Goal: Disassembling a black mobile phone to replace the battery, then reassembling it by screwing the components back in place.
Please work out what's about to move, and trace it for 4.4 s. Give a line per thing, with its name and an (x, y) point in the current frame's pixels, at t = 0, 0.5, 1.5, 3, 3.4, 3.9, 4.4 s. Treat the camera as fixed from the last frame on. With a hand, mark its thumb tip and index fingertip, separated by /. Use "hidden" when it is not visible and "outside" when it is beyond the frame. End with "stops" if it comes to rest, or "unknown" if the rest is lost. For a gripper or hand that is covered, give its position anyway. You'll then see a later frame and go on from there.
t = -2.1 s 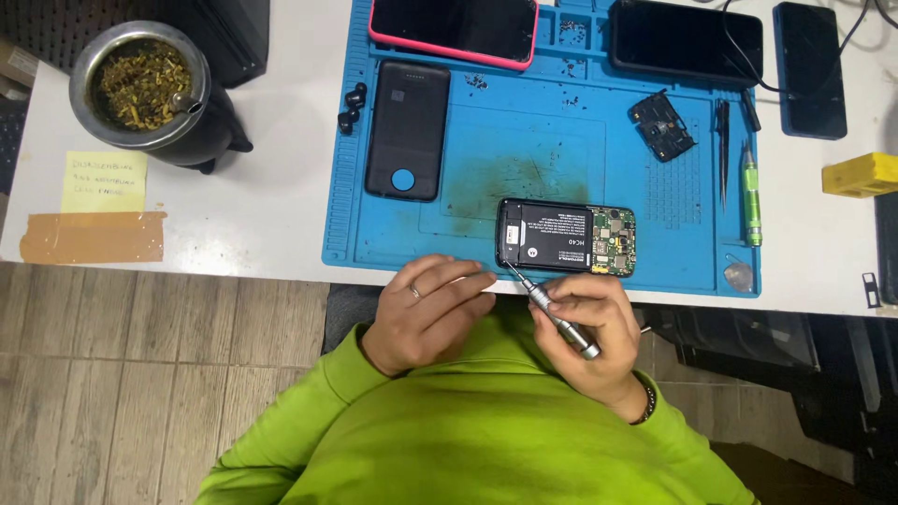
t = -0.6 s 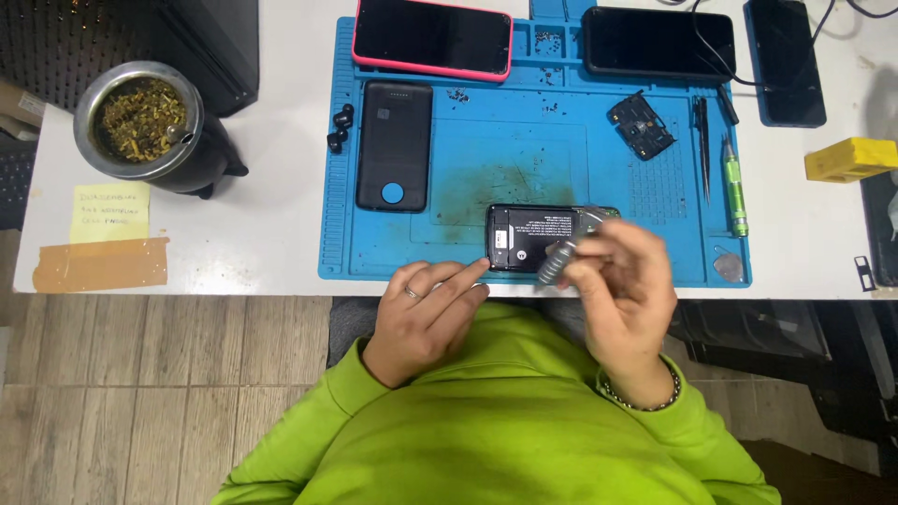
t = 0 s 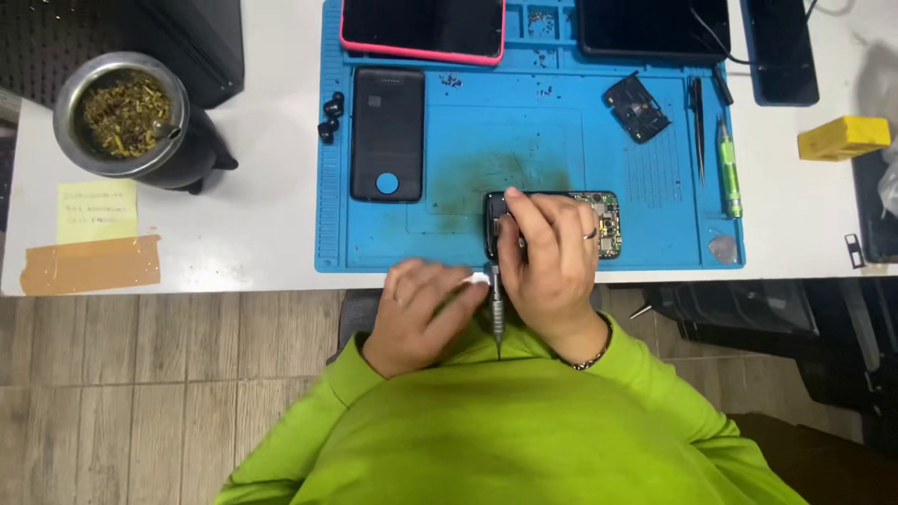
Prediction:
silver precision screwdriver: (497, 309) (499, 305) (529, 230) (502, 240) stops
left hand: (478, 293)/(479, 291) (499, 330)/(514, 329) (483, 304)/(492, 293) (477, 288)/(495, 266) stops
right hand: (506, 213)/(506, 188) (519, 273)/(520, 238) (531, 228)/(554, 179) (498, 255)/(506, 198) (486, 262)/(501, 214) (496, 262)/(504, 213) (501, 258)/(500, 215)

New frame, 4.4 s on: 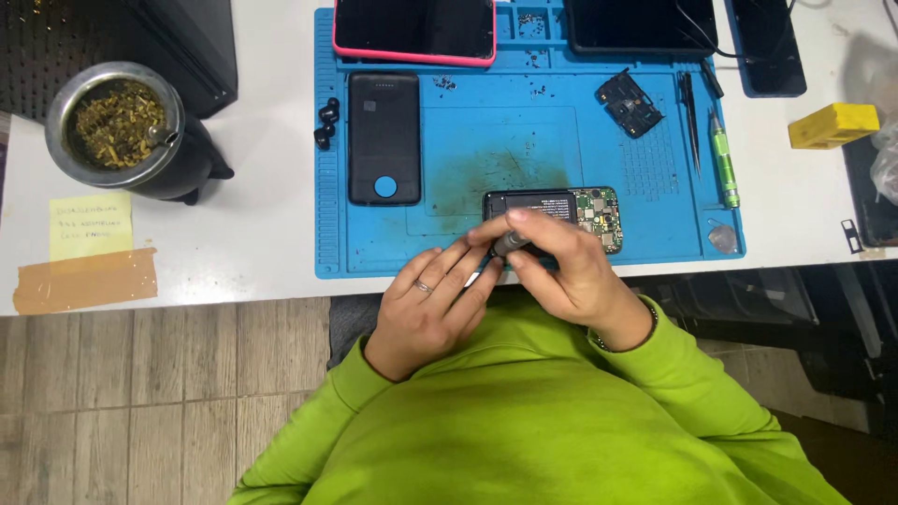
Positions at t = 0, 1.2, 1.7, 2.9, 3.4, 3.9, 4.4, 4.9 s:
silver precision screwdriver: (507, 243) (687, 196) (688, 189) (576, 78) (577, 79) (606, 107) (577, 187) (578, 178)
opened black phone with exposed battery: (553, 223) (568, 216) (564, 208) (550, 215) stops
left hand: (481, 286)/(502, 263) (512, 258)/(521, 180) (514, 243)/(519, 170) (489, 224)/(490, 187) (485, 222)/(491, 191) (475, 217)/(481, 189) (459, 214)/(476, 190) (447, 212)/(474, 190)
right hand: (505, 256)/(503, 211) (664, 200)/(754, 157) (670, 187)/(760, 145) (569, 87)/(593, 5) (569, 93)/(591, 11) (592, 123)/(627, 56) (569, 196)/(612, 171) (575, 186)/(614, 159)

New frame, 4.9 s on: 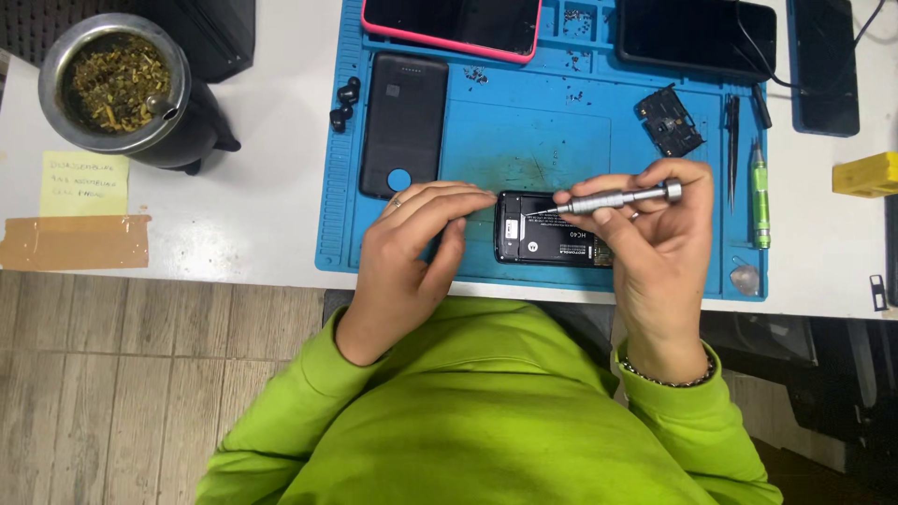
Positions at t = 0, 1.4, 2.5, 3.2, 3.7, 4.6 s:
silver precision screwdriver: (603, 201) (645, 136) (659, 135) (678, 140) (668, 142) (715, 130)
left hand: (458, 220)/(490, 201) (539, 175)/(557, 159) (504, 152)/(507, 151) (524, 141)/(518, 143) (547, 143)/(550, 141) (556, 226)/(555, 176)
right hand: (598, 208)/(646, 186) (627, 149)/(667, 127) (646, 146)/(694, 115) (657, 148)/(708, 118) (650, 150)/(698, 119) (705, 135)/(802, 81)

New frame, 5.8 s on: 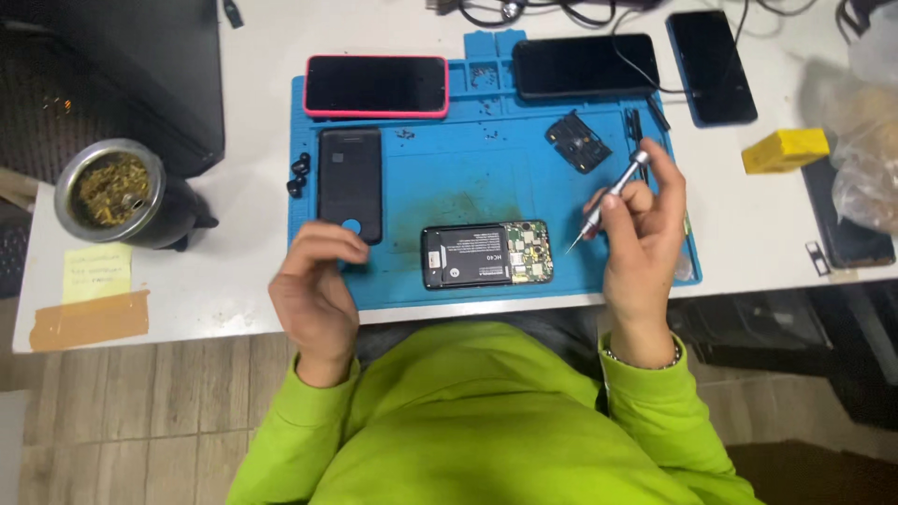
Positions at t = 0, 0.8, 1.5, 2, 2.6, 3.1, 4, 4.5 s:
silver precision screwdriver: (608, 201) (601, 198) (603, 198) (603, 195) (601, 196) (600, 196) (602, 196) (651, 198)
left hand: (269, 288)/(366, 261) (353, 240)/(371, 276) (270, 262)/(333, 308) (233, 274)/(320, 305) (263, 255)/(322, 306) (267, 254)/(323, 305) (406, 274)/(396, 274) (456, 289)/(449, 224)
right hand: (610, 195)/(651, 146) (600, 194)/(643, 146) (603, 193)/(649, 146) (602, 194)/(648, 145) (598, 193)/(645, 145) (598, 193)/(644, 144) (601, 192)/(647, 145) (654, 194)/(708, 149)

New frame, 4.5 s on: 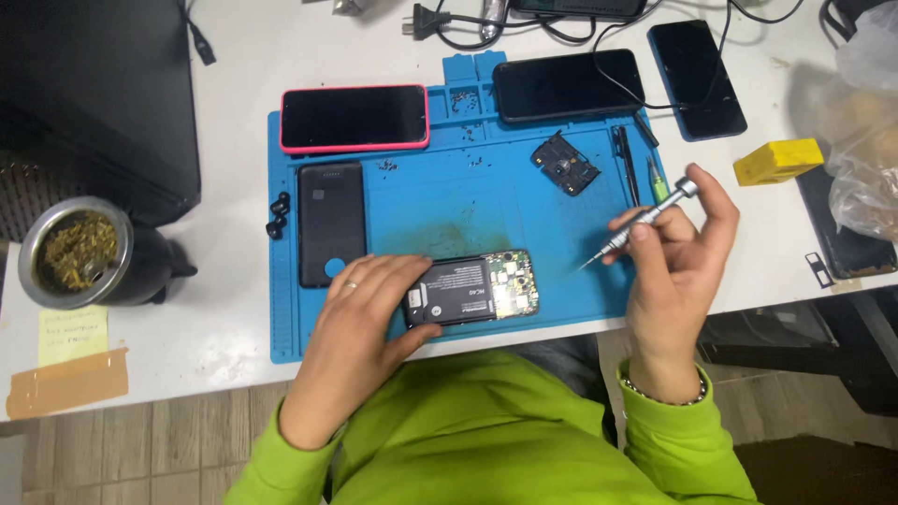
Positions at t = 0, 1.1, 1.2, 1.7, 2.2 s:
silver precision screwdriver: (636, 226) (660, 241) (658, 241) (651, 235) (651, 236)
black plastic motherboard cover: (565, 163) (553, 144) (521, 190) (513, 284) (510, 284)
left hand: (439, 329)/(428, 263) (537, 167)/(577, 110) (516, 197)/(523, 140) (516, 267)/(511, 255) (512, 270)/(507, 254)
right hand: (638, 222)/(691, 173) (656, 244)/(721, 196) (654, 238)/(719, 196) (648, 233)/(715, 192) (647, 234)/(713, 191)

